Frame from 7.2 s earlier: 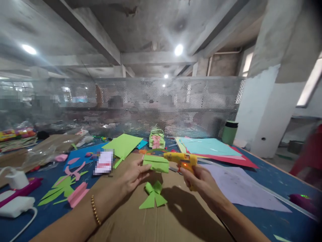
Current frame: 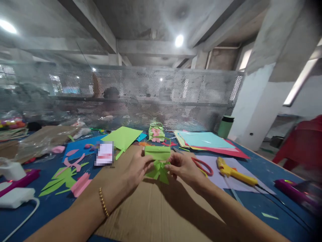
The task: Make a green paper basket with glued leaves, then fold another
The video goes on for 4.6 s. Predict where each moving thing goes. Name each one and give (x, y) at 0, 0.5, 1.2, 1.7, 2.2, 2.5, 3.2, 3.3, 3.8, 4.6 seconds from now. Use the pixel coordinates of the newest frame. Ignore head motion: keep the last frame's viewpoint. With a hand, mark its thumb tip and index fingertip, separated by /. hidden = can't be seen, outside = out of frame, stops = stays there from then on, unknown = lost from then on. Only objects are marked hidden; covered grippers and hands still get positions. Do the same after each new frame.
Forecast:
folded green paper basket: (157, 155) (162, 158) (164, 159) (164, 159) (165, 158) (163, 156) (163, 159) stops
green paper leaf bow: (159, 170) (163, 161) (165, 162) (165, 162) (165, 161) (164, 161) (164, 162) stops
left hand: (160, 158)/(157, 150) (161, 164)/(161, 155) (162, 163)/(162, 155) (162, 164)/(162, 156) (160, 162)/(162, 153) (158, 161)/(158, 156) (161, 163)/(161, 155) stops
right hand: (162, 167)/(168, 167) (170, 159)/(173, 159) (172, 159)/(174, 160) (173, 159)/(175, 157) (183, 146)/(183, 148) (179, 154)/(180, 157) (174, 158)/(173, 158) stops

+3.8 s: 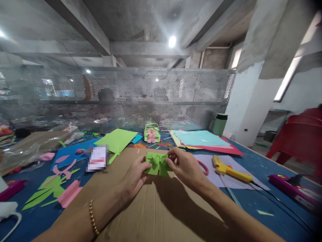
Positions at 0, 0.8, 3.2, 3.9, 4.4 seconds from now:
folded green paper basket: (157, 161) (158, 161) (153, 141) stops
green paper leaf bow: (158, 165) (158, 165) (153, 143) stops
left hand: (155, 165)/(156, 157) (156, 166)/(156, 158) (150, 135)/(150, 135) unknown
right hand: (169, 159)/(168, 158) (169, 158)/(168, 158) (199, 155)/(200, 159) (198, 158)/(199, 163) (201, 155)/(201, 160)

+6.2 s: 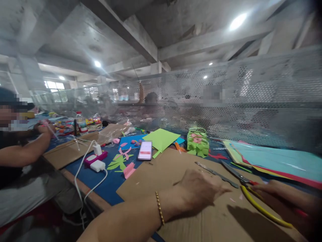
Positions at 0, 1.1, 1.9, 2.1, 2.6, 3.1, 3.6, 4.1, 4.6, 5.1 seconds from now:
green paper sheet: (162, 139) (160, 135) (190, 186) (212, 223) (210, 218) (194, 196) (194, 197) (199, 207) (197, 205) (196, 203)
left hand: (225, 189)/(214, 186) (177, 144)/(174, 136) unknown

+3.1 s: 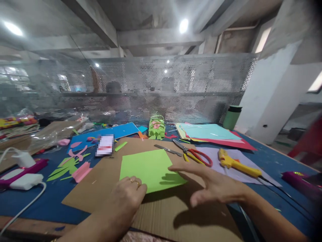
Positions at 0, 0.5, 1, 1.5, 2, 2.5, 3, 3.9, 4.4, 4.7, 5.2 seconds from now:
green paper sheet: (150, 171) (148, 172) (152, 178) (152, 176) (152, 175) (152, 175) (152, 174) (152, 174) (152, 174) (153, 174) (150, 174)
left hand: (138, 190)/(142, 198) (125, 185)/(126, 193) (134, 172)/(125, 181) (133, 169)/(125, 178) (131, 165)/(127, 171) (131, 163)/(127, 166) (129, 165)/(127, 161) (127, 166)/(125, 164) (129, 166)/(126, 170) (137, 173)/(128, 171) (138, 174)/(127, 172)
right hand: (186, 201)/(171, 170) (175, 179)/(188, 191) (175, 175)/(173, 163) (175, 172)/(172, 160) (173, 166)/(173, 158) (179, 172)/(175, 162) (179, 171)/(176, 161) (176, 168)/(175, 160) (177, 169)/(174, 160) (178, 171)/(174, 161) (184, 154)/(180, 155)

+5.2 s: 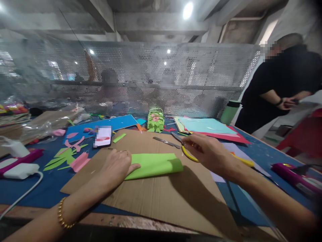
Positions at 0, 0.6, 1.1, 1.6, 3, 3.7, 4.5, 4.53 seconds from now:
left hand: (138, 165)/(127, 162) (138, 164)/(128, 161) (138, 165)/(128, 162) (138, 164)/(128, 161) (146, 207)/(136, 177) (161, 226)/(157, 175) (142, 225)/(140, 174) (138, 225)/(135, 176)
right hand: (185, 145)/(181, 147) (148, 213)/(147, 186) (189, 171)/(191, 180) (179, 205)/(179, 189) (162, 201)/(154, 178) (168, 209)/(162, 177) (157, 204)/(155, 172) (156, 204)/(155, 171)

